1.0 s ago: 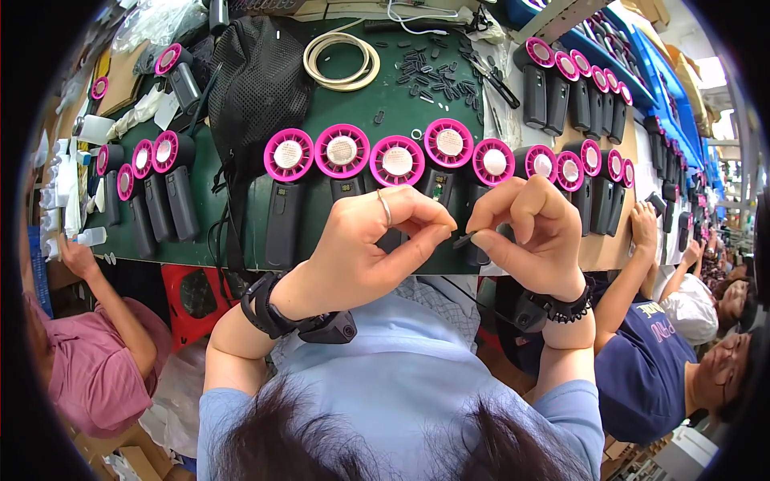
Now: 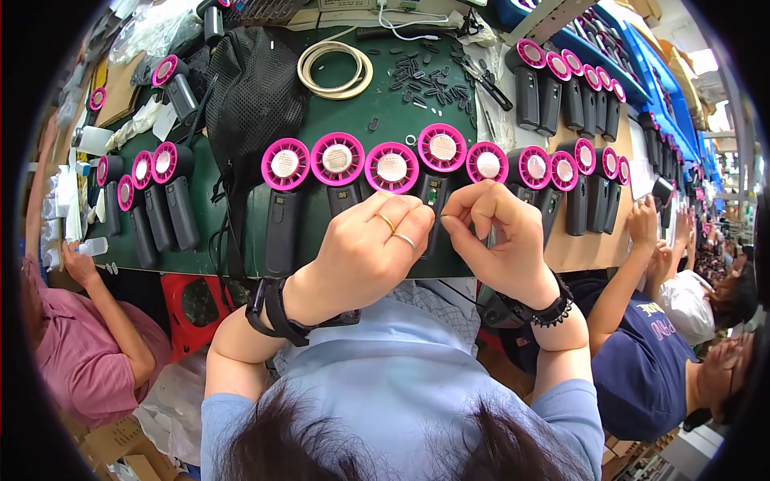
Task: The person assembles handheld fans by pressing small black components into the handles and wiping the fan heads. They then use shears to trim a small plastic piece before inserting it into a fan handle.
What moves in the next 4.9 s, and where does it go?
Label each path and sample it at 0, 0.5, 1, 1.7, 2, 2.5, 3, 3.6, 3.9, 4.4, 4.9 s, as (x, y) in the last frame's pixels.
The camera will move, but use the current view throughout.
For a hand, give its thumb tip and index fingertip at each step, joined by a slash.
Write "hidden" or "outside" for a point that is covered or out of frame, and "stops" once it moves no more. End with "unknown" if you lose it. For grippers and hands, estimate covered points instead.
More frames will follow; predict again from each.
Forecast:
small black plastic piece: (456, 224) (456, 215) (429, 213) (397, 204) (410, 199) (429, 237) (429, 241) (429, 254) (431, 259) (436, 264) (441, 261)
black-handled metal shears: (485, 81) (485, 81) (485, 81) (474, 73) (535, 57) (471, 235) (462, 250) (462, 263) (465, 269) (468, 272) (475, 269)
left hand: (417, 222)/(427, 216) (439, 230)/(443, 212) (419, 219)/(420, 207) (389, 200)/(395, 200) (392, 199)/(402, 191) (413, 235)/(428, 229) (416, 243)/(427, 242) (419, 256)/(432, 255) (425, 263)/(425, 265) (429, 273)/(438, 271) (434, 261)/(437, 262)
right hand: (451, 223)/(484, 231) (472, 215)/(512, 217) (447, 217)/(472, 224) (486, 95)/(488, 66) (525, 81)/(516, 57) (470, 242)/(451, 212) (450, 262)/(452, 239) (438, 276)/(454, 253) (440, 284)/(459, 260) (449, 280)/(461, 263) (454, 280)/(465, 258)

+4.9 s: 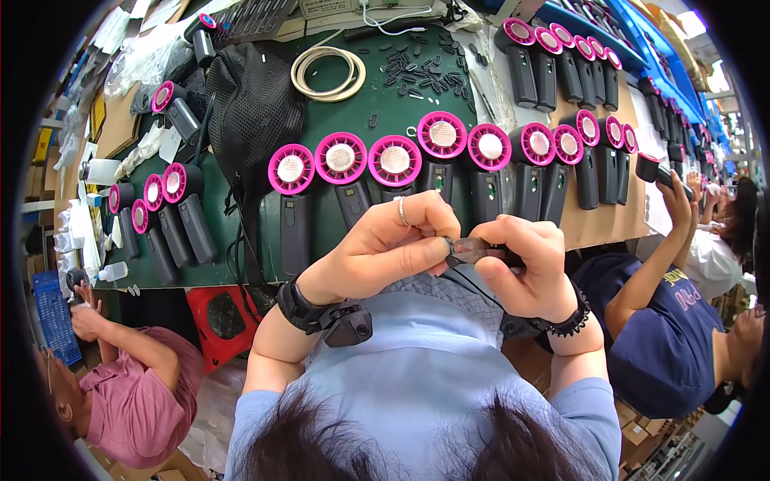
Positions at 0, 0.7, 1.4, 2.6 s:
small black plastic piece: (449, 245) (446, 249) (443, 218) (453, 199)
black-handled metal shears: (485, 251) (483, 255) (495, 91) (452, 79)
left hand: (442, 246)/(445, 247) (439, 252)/(442, 252) (427, 216)/(430, 220) (440, 214)/(445, 194)
right hand: (466, 265)/(475, 241) (460, 268)/(472, 249) (504, 105)/(500, 99) (463, 196)/(453, 182)

